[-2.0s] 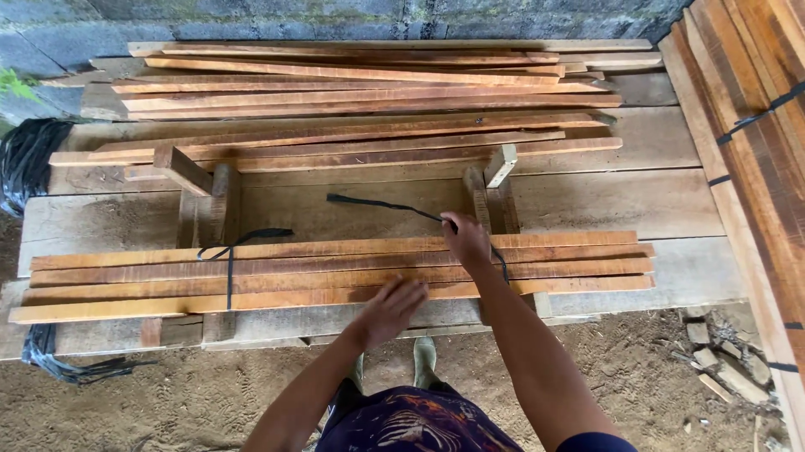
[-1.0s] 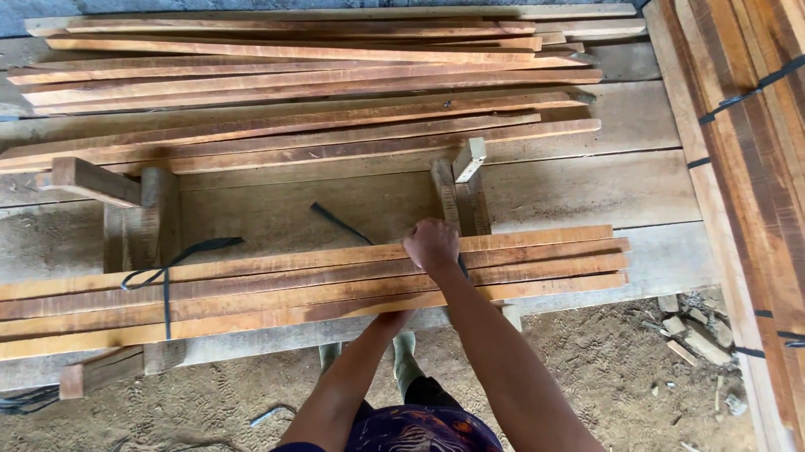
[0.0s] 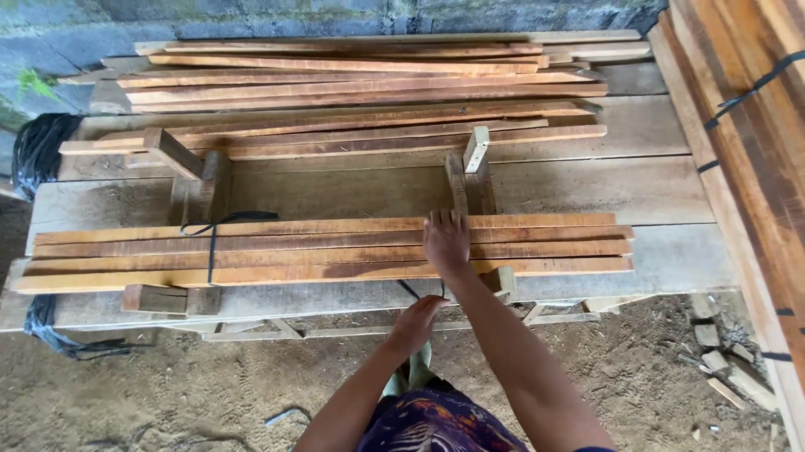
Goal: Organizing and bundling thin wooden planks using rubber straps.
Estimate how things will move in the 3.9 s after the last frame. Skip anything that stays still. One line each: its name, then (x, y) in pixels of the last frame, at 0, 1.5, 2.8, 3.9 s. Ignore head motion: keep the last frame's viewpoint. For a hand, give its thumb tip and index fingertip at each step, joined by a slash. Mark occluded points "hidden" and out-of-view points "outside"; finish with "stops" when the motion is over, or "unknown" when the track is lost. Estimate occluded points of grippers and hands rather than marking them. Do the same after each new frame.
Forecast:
black rubber strap: (434, 291) (478, 269) (451, 215) (453, 210)
left hand: (434, 310)/(450, 299) (451, 274)/(457, 270) (456, 196)/(445, 202) (459, 203)/(450, 201)
right hand: (429, 221)/(436, 217) (466, 227)/(451, 220) (474, 185)/(461, 181) (457, 190)/(456, 189)

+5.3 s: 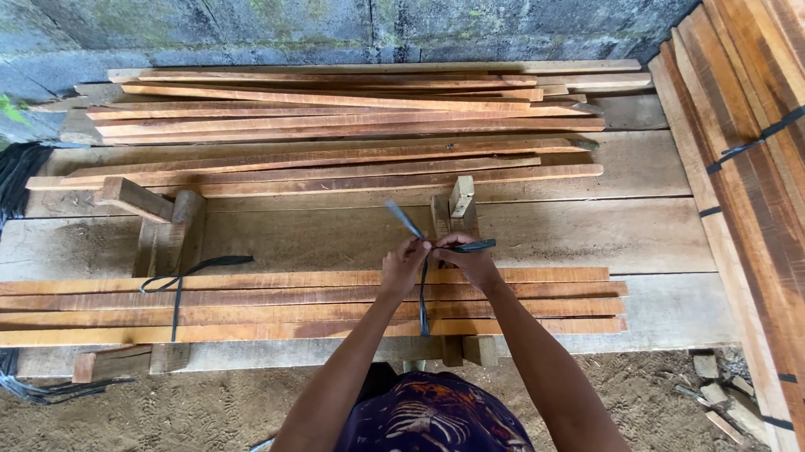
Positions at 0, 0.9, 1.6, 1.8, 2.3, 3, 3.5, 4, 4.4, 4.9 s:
black rubber strap: (424, 267) (424, 271) (422, 275) (428, 276) (427, 268) (429, 280) (425, 286) (425, 273) stops
left hand: (430, 241)/(421, 238) (422, 257)/(419, 262) (423, 249)/(419, 267) (429, 257)/(425, 266) (418, 241)/(424, 254) (419, 271)/(424, 299) (410, 258)/(414, 286) (407, 251)/(407, 284) (408, 251)/(412, 279) (415, 259)/(413, 275)
right hand: (433, 253)/(436, 245) (428, 245)/(428, 238) (428, 242)/(426, 240) (424, 236)/(424, 240) (432, 213)/(430, 218) (441, 209)/(438, 220) (403, 221)/(411, 237) (399, 224)/(408, 238) (400, 229)/(409, 247) (411, 216)/(410, 221)

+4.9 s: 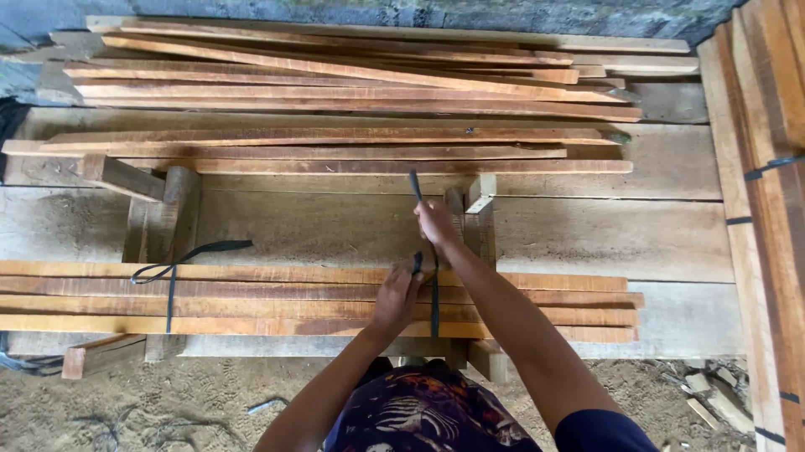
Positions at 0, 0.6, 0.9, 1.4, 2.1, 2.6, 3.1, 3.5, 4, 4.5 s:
black rubber strap: (435, 274) (437, 281) (435, 283) (433, 277) (433, 291) (435, 275) (436, 281) (435, 285) (438, 290) (438, 294)
left hand: (426, 268)/(423, 283) (427, 263)/(431, 282) (426, 265)/(426, 289) (423, 263)/(429, 288) (422, 272)/(425, 300) (426, 266)/(433, 288) (429, 271)/(435, 293) (437, 254)/(431, 269) (425, 243)/(423, 255) (422, 280)/(423, 273)
right hand: (419, 207)/(417, 211) (454, 219)/(453, 230) (424, 216)/(432, 230) (407, 222)/(415, 241) (413, 222)/(419, 239) (414, 222)/(420, 237) (420, 215)/(427, 231) (468, 241)/(465, 255) (445, 298)/(447, 302) (447, 299)/(437, 294)

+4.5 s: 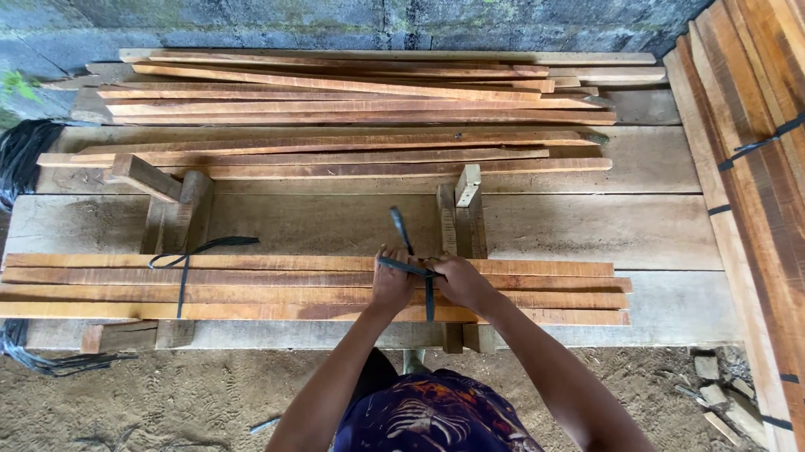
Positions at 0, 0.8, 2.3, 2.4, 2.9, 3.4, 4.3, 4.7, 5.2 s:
left hand: (413, 266)/(414, 259) (436, 256)/(430, 257) (422, 263)/(422, 249) (421, 262)/(420, 248) (419, 258)/(405, 258) (420, 260)/(407, 257) (428, 254)/(423, 251) (417, 255)/(410, 256) (420, 260)/(410, 276)
right hand: (434, 275)/(425, 273) (457, 266)/(442, 251) (429, 260)/(423, 250) (429, 260)/(422, 249) (425, 257)/(425, 253) (425, 249)/(429, 261) (432, 244)/(429, 252) (430, 252)/(423, 248) (428, 243)/(428, 242)

